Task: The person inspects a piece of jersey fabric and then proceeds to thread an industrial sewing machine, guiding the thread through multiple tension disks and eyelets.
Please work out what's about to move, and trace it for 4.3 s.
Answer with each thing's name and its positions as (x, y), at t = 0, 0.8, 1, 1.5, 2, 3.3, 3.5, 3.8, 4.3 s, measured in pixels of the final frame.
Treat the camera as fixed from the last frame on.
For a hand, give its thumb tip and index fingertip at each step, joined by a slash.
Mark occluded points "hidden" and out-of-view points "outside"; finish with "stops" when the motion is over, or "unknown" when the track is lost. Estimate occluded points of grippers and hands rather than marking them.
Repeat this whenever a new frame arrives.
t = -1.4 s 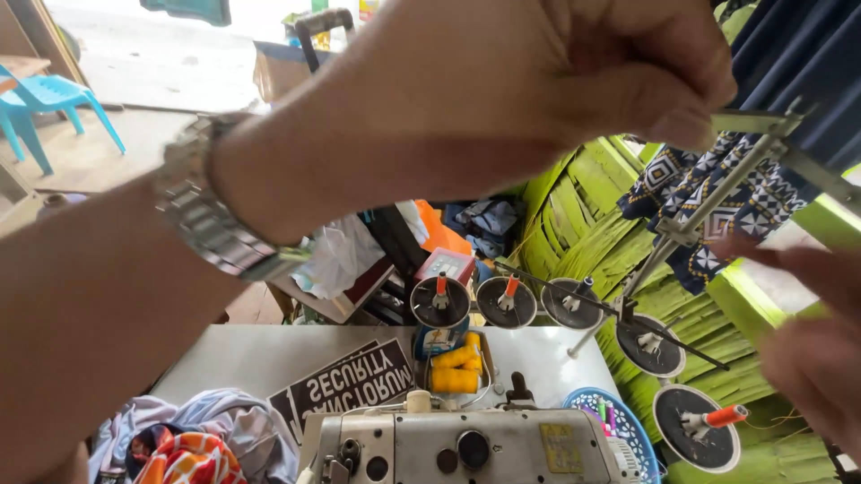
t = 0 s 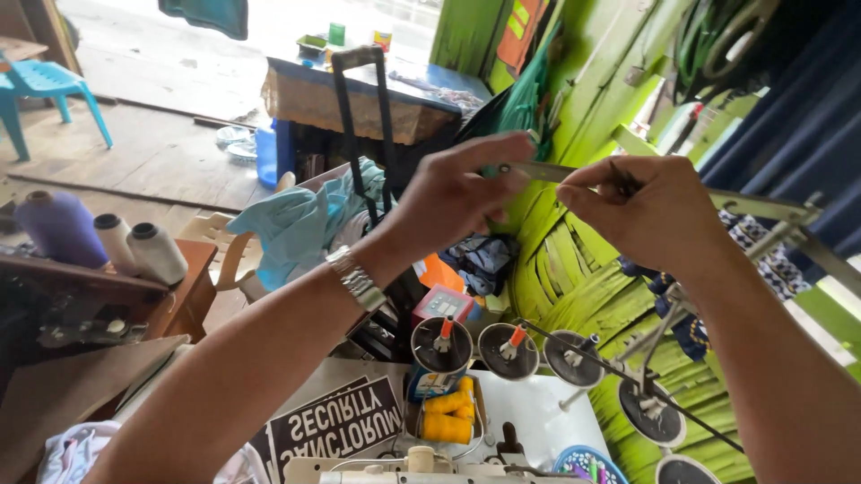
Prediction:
thin yellow thread: hidden (489, 227) (492, 230) (508, 184) (507, 198) (505, 178) (496, 177) (489, 179) (487, 181)
small dark thread snips: (623, 180) (549, 209) (549, 214) (573, 214) (549, 222) (558, 203) (553, 201) stops
left hand: (520, 183)/(529, 138) (499, 206)/(499, 210) (490, 213)/(488, 218) (468, 175)/(471, 180) (494, 182)/(498, 185) (480, 175)/(482, 180) (468, 177)/(469, 182) (454, 182)/(457, 189) (458, 182)/(449, 198)
right hand: (564, 193)/(567, 193) (509, 222)/(511, 207) (501, 215)/(505, 215) (533, 194)/(536, 195) (509, 198)/(518, 202) (528, 189)/(529, 191) (525, 184)/(527, 187) stops

